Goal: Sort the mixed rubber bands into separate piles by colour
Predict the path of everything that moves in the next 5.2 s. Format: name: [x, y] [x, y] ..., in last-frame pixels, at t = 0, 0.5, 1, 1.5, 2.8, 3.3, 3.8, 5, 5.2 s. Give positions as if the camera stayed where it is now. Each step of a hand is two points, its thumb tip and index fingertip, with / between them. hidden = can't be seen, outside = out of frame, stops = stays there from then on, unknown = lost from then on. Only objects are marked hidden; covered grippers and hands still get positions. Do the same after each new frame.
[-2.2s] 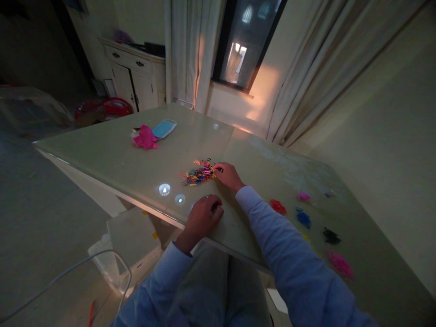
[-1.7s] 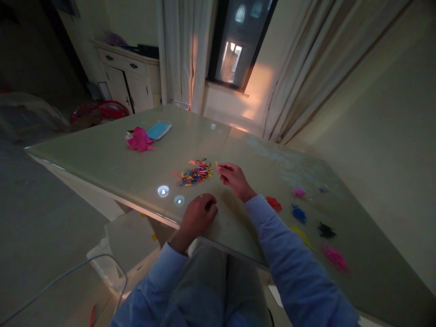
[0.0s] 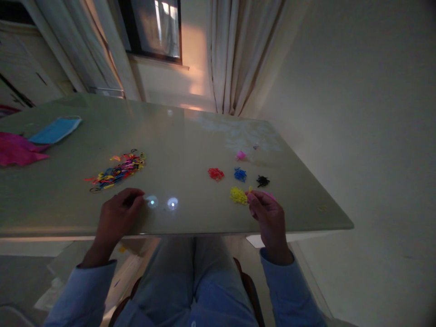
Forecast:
yellow rubber band: hidden hidden hidden hidden [93, 182] [166, 185] [227, 180] hidden hidden
left hand: [143, 198]/[142, 196] [143, 197]/[142, 196] [142, 197]/[142, 197] [123, 190]/[125, 189] [98, 187]/[103, 191] [172, 190]/[169, 191] [230, 182]/[224, 186] [219, 186]/[220, 186] [187, 186]/[187, 186]
right hand: [249, 194]/[245, 194] [246, 195]/[244, 196] [225, 210]/[220, 210] [206, 207]/[203, 209] [204, 209]/[203, 210] stops

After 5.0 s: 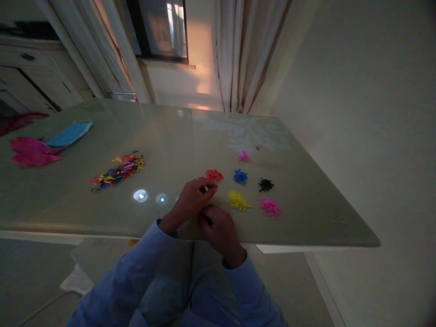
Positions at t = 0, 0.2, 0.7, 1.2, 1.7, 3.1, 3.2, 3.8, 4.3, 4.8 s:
yellow rubber band: hidden hidden hidden hidden [144, 162] [143, 169] [141, 171] [178, 186] [198, 192] [247, 194]
left hand: [215, 189]/[217, 189] [181, 189]/[183, 189] [156, 190]/[159, 190] [153, 189]/[157, 188] [155, 190]/[159, 188] [152, 189]/[156, 188] [151, 188]/[156, 188] [150, 188]/[154, 187] stops
right hand: [200, 215]/[195, 217] [197, 214]/[193, 216] [187, 208]/[186, 208] [148, 164]/[144, 159] [144, 163]/[146, 166] [144, 169]/[145, 173] [143, 171]/[145, 176] [179, 187]/[184, 192] [200, 197]/[204, 203] [248, 195]/[248, 197]

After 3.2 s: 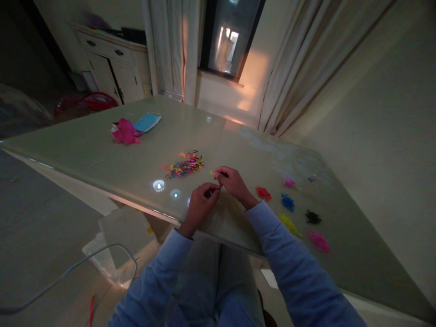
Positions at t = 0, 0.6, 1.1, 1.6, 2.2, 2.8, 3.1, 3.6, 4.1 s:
yellow rubber band: [212, 173] [255, 198] [277, 210] [303, 223] [298, 228] hidden hidden hidden hidden
left hand: [218, 190]/[220, 191] [220, 190]/[218, 189] [219, 190]/[216, 188] [220, 191]/[216, 189] [221, 191]/[216, 188] [220, 190]/[217, 189] [219, 189]/[216, 188] [175, 173]/[177, 170] [175, 170]/[177, 170]
right hand: [214, 173]/[213, 178] [260, 200]/[258, 205] [283, 215]/[278, 220] [306, 224]/[302, 226] [303, 228]/[297, 227] [247, 221]/[243, 220] [253, 218]/[247, 220] stops

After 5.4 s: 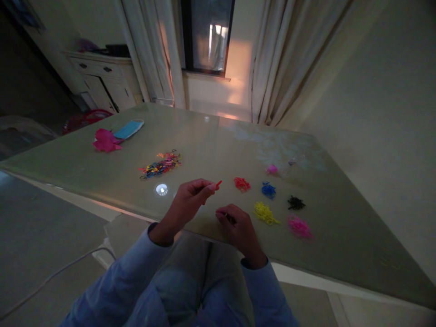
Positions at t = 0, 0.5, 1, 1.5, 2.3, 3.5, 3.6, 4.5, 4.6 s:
red rubber band: [219, 184] [247, 182] hidden hidden hidden hidden hidden hidden hidden
pink rubber band: hidden hidden hidden hidden [181, 163] [185, 167] [190, 171] [286, 218] [295, 223]
left hand: [217, 186]/[217, 191] [247, 180]/[247, 184] [245, 181]/[246, 184] [191, 191]/[197, 190] [180, 192]/[188, 191] [179, 191]/[186, 190] [179, 192]/[186, 190] [180, 192]/[182, 188] [180, 192]/[182, 189]
right hand: [218, 213]/[216, 215] [218, 216]/[214, 215] [218, 217]/[213, 216] [220, 211]/[217, 213] [183, 164]/[181, 165] [183, 165]/[184, 172] [188, 167]/[188, 178] [285, 218]/[285, 223] [298, 224]/[297, 228]

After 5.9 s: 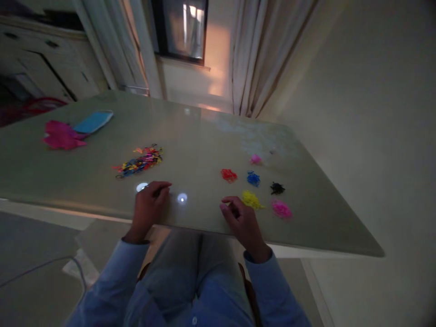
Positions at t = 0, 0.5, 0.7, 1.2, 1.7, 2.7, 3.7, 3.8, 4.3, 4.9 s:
blue rubber band: hidden hidden hidden hidden [124, 173] [154, 176] [256, 175] [256, 174] hidden hidden
left hand: [167, 188]/[171, 187] [159, 182]/[164, 176] [132, 178]/[135, 170] [120, 173]/[127, 172] [124, 174]/[130, 174] [151, 180]/[155, 179] [254, 172]/[257, 175] [253, 172]/[256, 174] [245, 161]/[247, 162] [169, 185]/[171, 189]
right hand: [222, 205]/[220, 203] [201, 196]/[200, 199] [200, 197]/[200, 199] [200, 196]/[200, 199] [201, 197]/[200, 199] [201, 197]/[199, 199] [199, 202]/[198, 205] [199, 203]/[199, 205] [200, 203]/[197, 204] [196, 194]/[194, 197]

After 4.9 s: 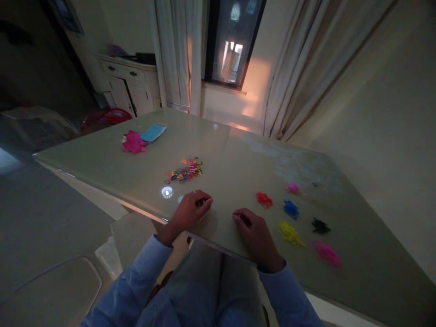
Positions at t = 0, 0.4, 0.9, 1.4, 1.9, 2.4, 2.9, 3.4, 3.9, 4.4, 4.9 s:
blue rubber band: hidden hidden [188, 176] [193, 175] [235, 193] [258, 206] [285, 209] [296, 206] hidden hidden hidden
left hand: [212, 199]/[211, 203] [209, 203]/[212, 206] [208, 199]/[210, 204] [206, 197]/[210, 201] [208, 195]/[207, 199] [208, 195]/[206, 198] [209, 195]/[206, 197] [209, 194]/[206, 197] [209, 195]/[206, 198] [199, 188]/[199, 186] [177, 177]/[180, 174]
right hand: [235, 214]/[232, 216] [200, 181]/[197, 178] [190, 175]/[188, 180] [192, 176]/[191, 177] [235, 198]/[236, 198] [260, 213]/[260, 210] [286, 211]/[283, 210] [298, 207]/[294, 208] [258, 232]/[253, 227] [249, 229]/[245, 229] [249, 229]/[244, 227]

